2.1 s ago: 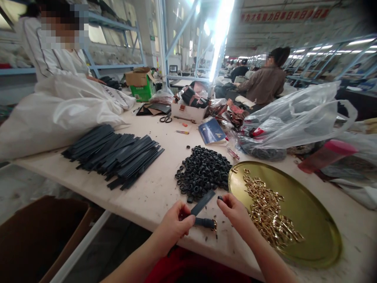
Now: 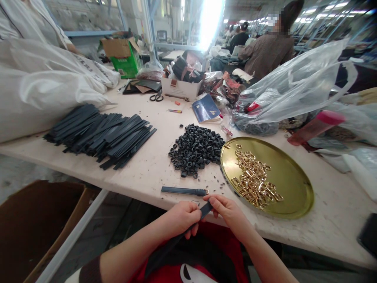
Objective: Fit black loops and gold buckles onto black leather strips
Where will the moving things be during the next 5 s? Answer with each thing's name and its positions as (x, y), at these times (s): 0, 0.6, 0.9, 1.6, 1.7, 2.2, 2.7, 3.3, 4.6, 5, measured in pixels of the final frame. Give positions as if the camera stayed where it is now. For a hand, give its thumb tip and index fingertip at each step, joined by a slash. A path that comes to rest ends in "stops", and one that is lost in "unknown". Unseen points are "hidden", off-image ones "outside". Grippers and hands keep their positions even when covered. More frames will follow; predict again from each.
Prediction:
black leather strip: (201, 213) (208, 206) (209, 204) (208, 188) (205, 188) (200, 185) (197, 189) (201, 199) (208, 199) (209, 202)
gold buckle: hidden hidden hidden hidden hidden (218, 177) (206, 194) (208, 194) (204, 199) (202, 204)
left hand: (203, 213)/(204, 223) (208, 214)/(211, 211) (208, 207)/(207, 216) (206, 194)/(205, 199) (204, 194)/(203, 200) (207, 191)/(206, 196) (204, 194)/(201, 199) (200, 203)/(203, 210) (206, 204)/(204, 209) (206, 208)/(201, 214)
right hand: (211, 198)/(204, 200) (220, 192)/(214, 194) (218, 194)/(212, 194) (230, 178)/(234, 181) (231, 177)/(234, 181) (223, 179)/(223, 183) (209, 200)/(206, 185) (210, 193)/(209, 189) (212, 196)/(209, 202) (205, 203)/(209, 205)

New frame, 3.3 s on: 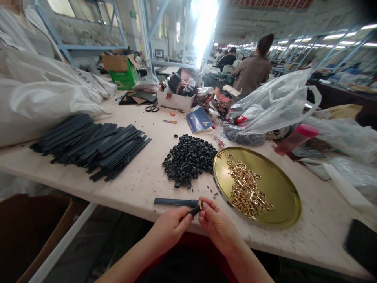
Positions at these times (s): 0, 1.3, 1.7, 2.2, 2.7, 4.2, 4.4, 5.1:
black leather strip: (194, 211) (200, 214) (199, 215) (175, 199) (177, 201) (183, 219) (186, 221) (195, 240)
gold buckle: (200, 205) (196, 210) (195, 216) hidden hidden (205, 211) (205, 214) (210, 226)
black loop: hidden hidden hidden (189, 185) (193, 193) hidden hidden (198, 231)
left hand: (192, 216)/(196, 222) (199, 216)/(197, 221) (199, 221)/(193, 227) (180, 199)/(181, 202) (188, 200)/(189, 207) (194, 221)/(196, 215) (195, 222)/(195, 216) (199, 237)/(199, 223)
right hand: (203, 204)/(201, 200) (204, 208)/(202, 213) (198, 215)/(202, 217) (191, 187)/(188, 188) (195, 191)/(195, 193) (198, 208)/(198, 208) (198, 212)/(197, 216) (201, 224)/(200, 229)

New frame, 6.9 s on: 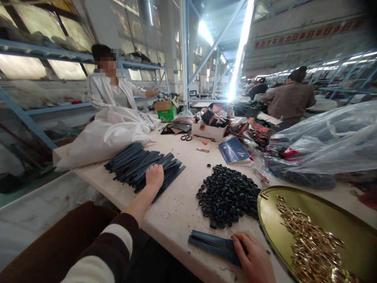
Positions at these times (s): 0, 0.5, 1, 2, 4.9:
black leather strip: (213, 241) (207, 234) stops
black leather strip: hidden (178, 172) (213, 253) (220, 226) (233, 237)
gold buckle: (250, 261) (245, 247) stops
black loop: hidden hidden (234, 208) (249, 238) hidden
left hand: (162, 171)/(161, 170) (179, 179)/(177, 177) (220, 237)/(234, 255) (219, 214)/(219, 209) (234, 243)/(235, 257)
right hand: (234, 240)/(232, 242) (246, 231)/(242, 226) (235, 210)/(236, 213) (253, 236)/(246, 230) (322, 245)/(316, 239)

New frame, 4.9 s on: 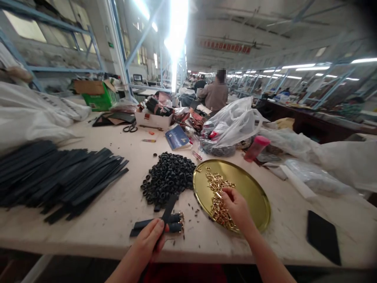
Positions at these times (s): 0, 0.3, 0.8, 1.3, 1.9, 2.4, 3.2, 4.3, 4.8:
black leather strip: (166, 215) (163, 218) (164, 216) (164, 219) (164, 223) (166, 214) (166, 220) (164, 225) (165, 227)
gold buckle: hidden hidden hidden hidden hidden (172, 226) (169, 238) (166, 244) (166, 245)
right hand: (222, 193)/(221, 191) (213, 182)/(213, 180) (205, 181)/(204, 178) (197, 181)/(195, 181) (196, 184)/(198, 185) (172, 220)/(175, 224) (172, 223)/(172, 233) (170, 236)/(172, 241) (169, 241)/(174, 244)

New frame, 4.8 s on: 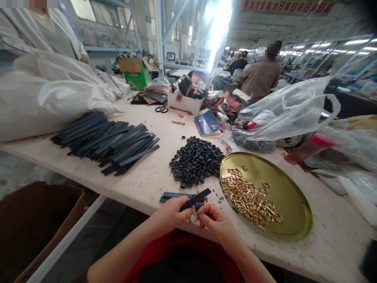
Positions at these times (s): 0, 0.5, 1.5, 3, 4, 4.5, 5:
black leather strip: (193, 201) (194, 202) (196, 207) (193, 201) (198, 208) (196, 208) (197, 211)
gold buckle: (194, 216) (193, 219) (193, 223) (199, 210) (196, 207) (191, 211) (191, 213)
left hand: (194, 210)/(192, 214) (193, 212)/(193, 217) (195, 217)/(194, 221) (198, 209)/(197, 213) (196, 215)/(195, 218) (195, 214)/(192, 223) (195, 217)/(191, 227)
right hand: (197, 214)/(200, 218) (197, 216)/(200, 221) (197, 222)/(201, 227) (202, 209)/(201, 205) (199, 210)/(196, 210) (194, 214)/(193, 211) (194, 219)/(193, 210)

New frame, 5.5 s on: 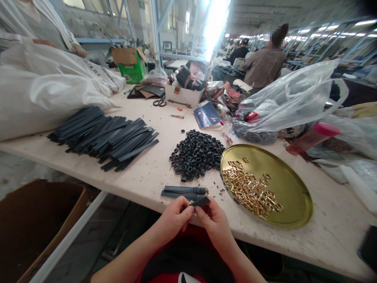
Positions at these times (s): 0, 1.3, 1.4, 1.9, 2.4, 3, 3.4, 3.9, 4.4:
black leather strip: (197, 203) (189, 190) (187, 189) (191, 191) (192, 199) (193, 199) (191, 205) (195, 211) (196, 217)
gold buckle: (191, 204) hidden hidden hidden hidden (197, 199) (203, 202) (211, 211) (213, 221)
black loop: hidden (203, 174) (205, 175) (202, 189) hidden hidden hidden hidden hidden
left hand: (195, 207)/(189, 213) (188, 193)/(187, 196) (187, 191)/(184, 196) (192, 195)/(190, 200) (198, 200)/(196, 205) (196, 202)/(193, 195) (195, 207)/(193, 209) (199, 218)/(204, 209) (202, 229)/(208, 218)
right hand: (196, 208)/(195, 203) (206, 175)/(203, 174) (208, 177)/(205, 177) (203, 183)/(199, 188) (202, 195)/(197, 196) (205, 195)/(200, 201) (201, 204)/(202, 209) (201, 209)/(201, 210) (203, 216)/(201, 222)

